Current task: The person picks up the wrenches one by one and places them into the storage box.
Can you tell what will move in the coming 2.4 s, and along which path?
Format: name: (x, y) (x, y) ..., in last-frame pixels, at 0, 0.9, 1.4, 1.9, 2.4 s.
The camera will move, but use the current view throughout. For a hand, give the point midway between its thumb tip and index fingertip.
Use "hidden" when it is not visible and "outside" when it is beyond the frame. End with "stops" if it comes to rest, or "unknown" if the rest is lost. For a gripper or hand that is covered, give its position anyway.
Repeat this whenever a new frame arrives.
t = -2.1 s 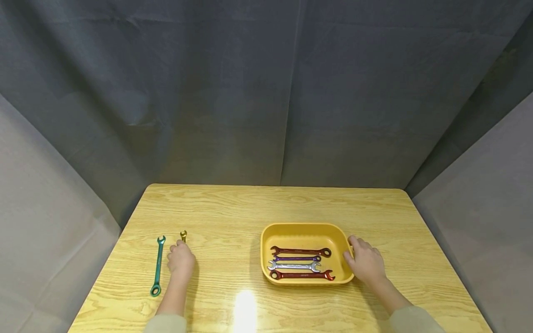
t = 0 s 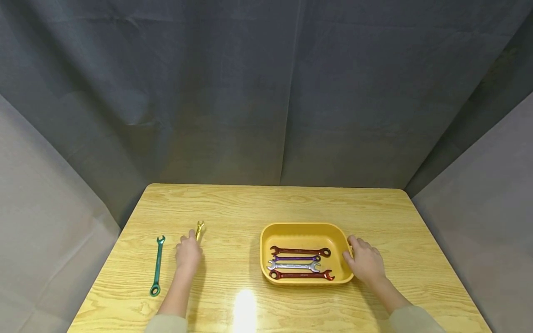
gold wrench: (193, 246) (212, 239) (222, 235) (234, 232) (246, 232)
left hand: (207, 239) (226, 235) (236, 230) (247, 230) (259, 230)

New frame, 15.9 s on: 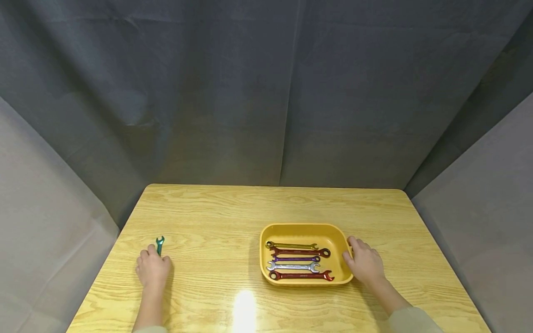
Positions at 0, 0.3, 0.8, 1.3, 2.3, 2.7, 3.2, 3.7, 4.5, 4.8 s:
green wrench: (157, 265) (157, 265) (157, 266) (157, 265) (158, 264) (162, 261) (167, 258) (174, 253) (185, 245) (191, 242)
left hand: (169, 250) (168, 251) (170, 254) (169, 255) (172, 251) (177, 248) (183, 245) (191, 240) (203, 234) (209, 232)

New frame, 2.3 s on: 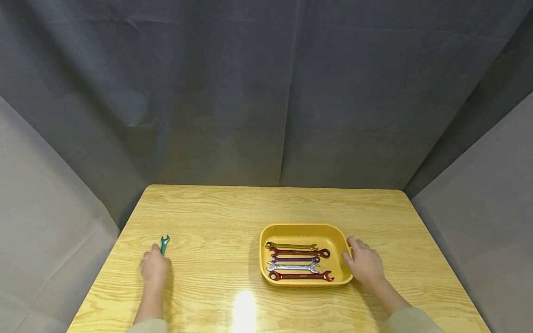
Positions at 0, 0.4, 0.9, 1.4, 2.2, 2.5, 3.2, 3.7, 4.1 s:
green wrench: (158, 265) (162, 262) (167, 258) (174, 253) (185, 246) (191, 243) (204, 240) (216, 237) (229, 234)
left hand: (172, 251) (177, 248) (183, 245) (191, 240) (203, 234) (209, 232) (224, 230) (236, 228) (247, 227)

